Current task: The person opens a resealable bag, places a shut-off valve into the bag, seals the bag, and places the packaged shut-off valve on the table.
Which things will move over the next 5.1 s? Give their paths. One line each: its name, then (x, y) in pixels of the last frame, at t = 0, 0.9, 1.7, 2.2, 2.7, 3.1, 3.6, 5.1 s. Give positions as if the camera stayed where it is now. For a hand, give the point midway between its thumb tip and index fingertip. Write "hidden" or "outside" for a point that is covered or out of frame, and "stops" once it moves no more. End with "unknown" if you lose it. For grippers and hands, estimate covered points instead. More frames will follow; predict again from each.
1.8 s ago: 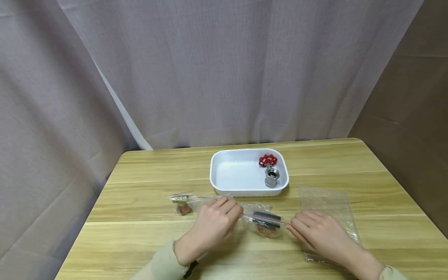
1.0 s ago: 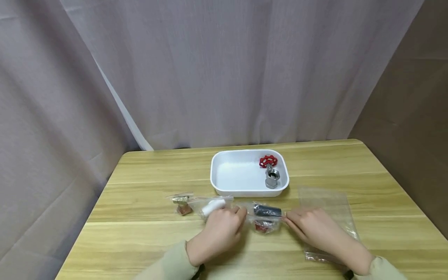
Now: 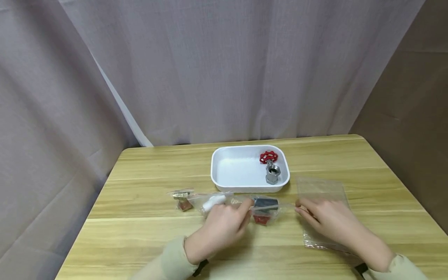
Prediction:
bagged dark gray valve with red handle: (263, 209) (251, 208) stops
clear resealable plastic bag: (325, 212) (325, 212) (324, 213) (321, 205) (315, 207) (318, 206) (318, 207) (311, 198)
left hand: (258, 209) (319, 246) (314, 245) (305, 216) (301, 204) (319, 214) (327, 219) (303, 213)
right hand: (304, 209) (334, 238) (330, 246) (329, 219) (328, 211) (328, 207) (331, 203) (327, 178)

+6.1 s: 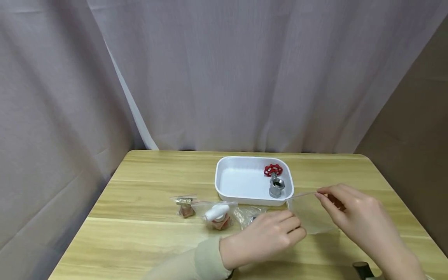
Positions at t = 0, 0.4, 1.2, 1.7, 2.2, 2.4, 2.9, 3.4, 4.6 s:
clear resealable plastic bag: (312, 215) (312, 216) (308, 220) (308, 223) (307, 223) (308, 224) (308, 227) stops
left hand: (304, 230) (305, 230) (298, 231) (296, 233) stops
right hand: (324, 197) (323, 198) (299, 176) (284, 182) (283, 186) (282, 187) (281, 188) stops

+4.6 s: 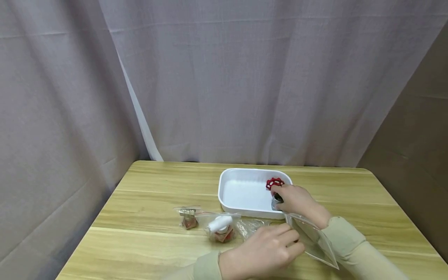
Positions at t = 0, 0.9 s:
right hand: (282, 201) (275, 192)

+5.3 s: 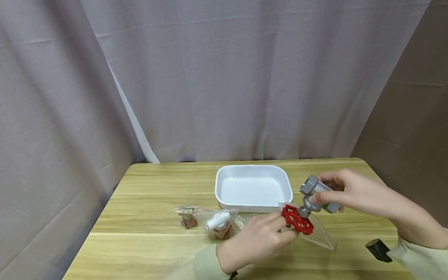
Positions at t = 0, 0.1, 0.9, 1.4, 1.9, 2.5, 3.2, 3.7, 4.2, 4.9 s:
clear resealable plastic bag: (311, 231) (312, 231) (307, 232) (308, 240) (307, 245) (307, 252) (303, 253) (302, 251) stops
steel shut-off valve with red handwheel: (310, 205) (311, 206) (314, 217) (310, 226) (305, 227) (301, 235) (298, 239) (300, 242) (298, 246) (300, 247)
left hand: (300, 234) (300, 234) (297, 237) (299, 241) (300, 240) (300, 244) (298, 250) (296, 232) (291, 230) (292, 227)
right hand: (318, 194) (320, 195) (319, 210) (316, 224) (310, 228) (306, 240) (305, 243) (300, 242) (310, 239) (321, 256)

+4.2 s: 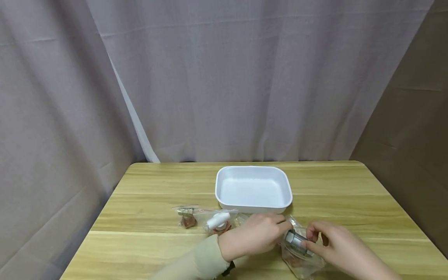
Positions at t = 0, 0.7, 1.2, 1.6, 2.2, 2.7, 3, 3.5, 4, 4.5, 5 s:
clear resealable plastic bag: (301, 251) (300, 251) (300, 251) (301, 250) (305, 249) (307, 245) (308, 243) (309, 242) (310, 238) stops
steel shut-off valve with red handwheel: (297, 247) (299, 249) (299, 249) (300, 249) (305, 247) (306, 242) stops
left hand: (290, 231) (291, 228) (288, 230) (291, 227) (289, 222) (290, 218) (290, 219) (291, 217) (295, 213) (295, 217) (298, 216)
right hand: (310, 241) (320, 258) (320, 262) (321, 259) (330, 257) (336, 253) (339, 252) (341, 250) (345, 241) (344, 243) (349, 241)

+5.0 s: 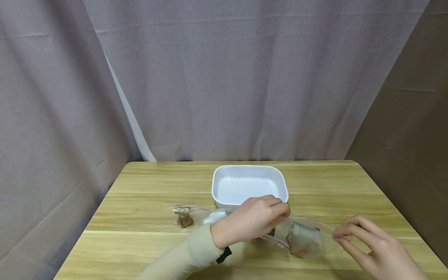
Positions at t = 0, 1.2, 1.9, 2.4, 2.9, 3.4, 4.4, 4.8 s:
clear resealable plastic bag: (306, 237) (306, 237) (302, 237) (296, 236) stops
right hand: (343, 240) (343, 236) (302, 220) (296, 218) (298, 220) (305, 225) (299, 218) (302, 220)

